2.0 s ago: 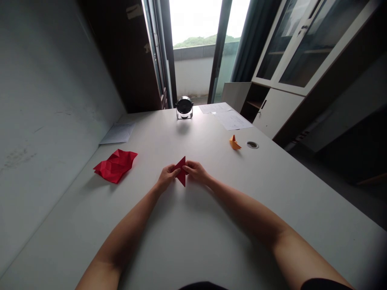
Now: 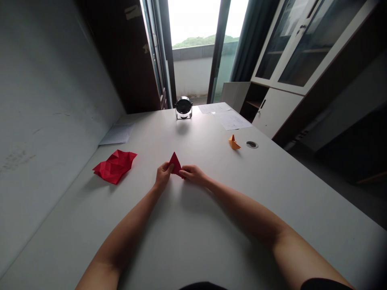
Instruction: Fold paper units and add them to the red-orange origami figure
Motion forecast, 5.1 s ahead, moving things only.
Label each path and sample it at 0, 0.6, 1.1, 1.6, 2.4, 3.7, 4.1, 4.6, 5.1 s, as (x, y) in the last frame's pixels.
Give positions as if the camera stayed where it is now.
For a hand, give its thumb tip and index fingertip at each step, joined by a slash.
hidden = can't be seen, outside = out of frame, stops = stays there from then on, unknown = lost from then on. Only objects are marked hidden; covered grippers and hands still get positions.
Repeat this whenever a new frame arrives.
small red folded paper: (175, 165) (175, 165) (174, 164) (179, 169) (177, 168) (178, 169) (181, 171) (182, 168) (183, 167)
left hand: (174, 165)/(175, 167) (174, 165)/(174, 166) (172, 164)/(172, 165) (177, 167)/(177, 169) (174, 164)/(176, 168) (175, 165)/(178, 168) (177, 166)/(180, 169) (180, 169)/(178, 160) (181, 169)/(182, 163)
right hand: (180, 172)/(182, 177) (180, 172)/(183, 176) (180, 172)/(185, 177) (181, 169)/(184, 174) (182, 168)/(184, 174) (182, 167)/(182, 174) (182, 171)/(180, 172) (185, 169)/(184, 169) (183, 169)/(186, 170)

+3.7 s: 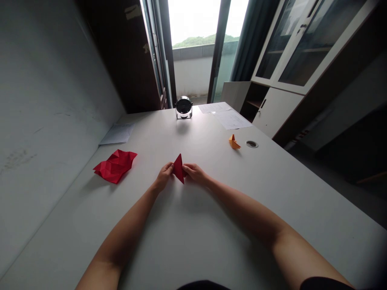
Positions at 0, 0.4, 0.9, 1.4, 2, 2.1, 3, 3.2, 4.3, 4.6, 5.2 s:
left hand: (175, 165)/(178, 168) (177, 166)/(180, 169) (180, 168)/(179, 160) (181, 168)/(182, 163) (186, 174)/(181, 160) (183, 171)/(179, 159) (179, 170)/(181, 159) (179, 172)/(181, 160) (176, 170)/(179, 164) (179, 169)/(181, 164) (177, 168)/(177, 166)
right hand: (182, 167)/(182, 174) (183, 171)/(181, 172) (185, 169)/(184, 168) (183, 168)/(186, 170) (184, 167)/(187, 171) (184, 166)/(187, 171) (185, 171)/(187, 173) (186, 168)/(188, 169) (183, 166)/(184, 165) (185, 164)/(185, 161) (184, 165)/(183, 167)

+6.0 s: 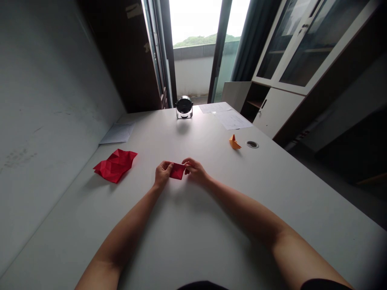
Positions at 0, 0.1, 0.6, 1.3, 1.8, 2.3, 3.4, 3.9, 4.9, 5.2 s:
left hand: (173, 164)/(173, 165) (173, 164)/(173, 165) (175, 166)/(174, 167) (178, 167)/(176, 161) (178, 166)/(177, 160) (175, 165)/(176, 161) (178, 168)/(178, 173) (178, 168)/(179, 172) (175, 164)/(175, 169) (172, 162)/(173, 166)

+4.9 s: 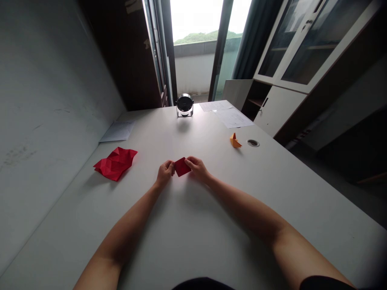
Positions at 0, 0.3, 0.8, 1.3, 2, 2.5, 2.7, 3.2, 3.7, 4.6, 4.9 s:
left hand: (175, 162)/(176, 167) (172, 160)/(173, 165) (176, 163)/(179, 164) (177, 164)/(180, 162) (175, 162)/(176, 159) (178, 164)/(180, 164) (178, 165)/(180, 167) (176, 163)/(179, 167) (173, 161)/(174, 165) (178, 163)/(180, 167) (181, 166)/(178, 160)

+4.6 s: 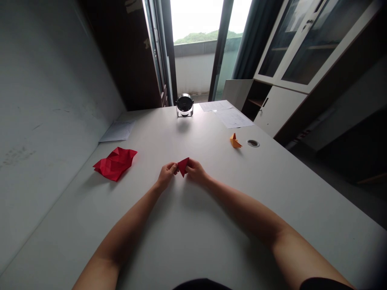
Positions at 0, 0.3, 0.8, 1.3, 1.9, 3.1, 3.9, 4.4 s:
small red folded paper: (183, 166) (186, 164) (182, 164) (181, 163) (182, 162) (179, 171) stops

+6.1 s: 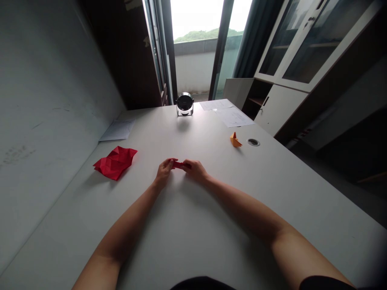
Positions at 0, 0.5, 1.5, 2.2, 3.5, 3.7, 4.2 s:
left hand: (174, 160)/(176, 160) (179, 165)/(178, 166) (179, 165)/(180, 169) (172, 160)/(174, 164) (167, 159)/(170, 162) (172, 162)/(173, 163) (169, 160)/(170, 163)
right hand: (182, 167)/(182, 168) (180, 170)/(183, 171) (180, 170)/(182, 171) (182, 168)/(183, 170) (189, 160)/(188, 160) (189, 161)/(188, 162) (191, 162)/(189, 163)

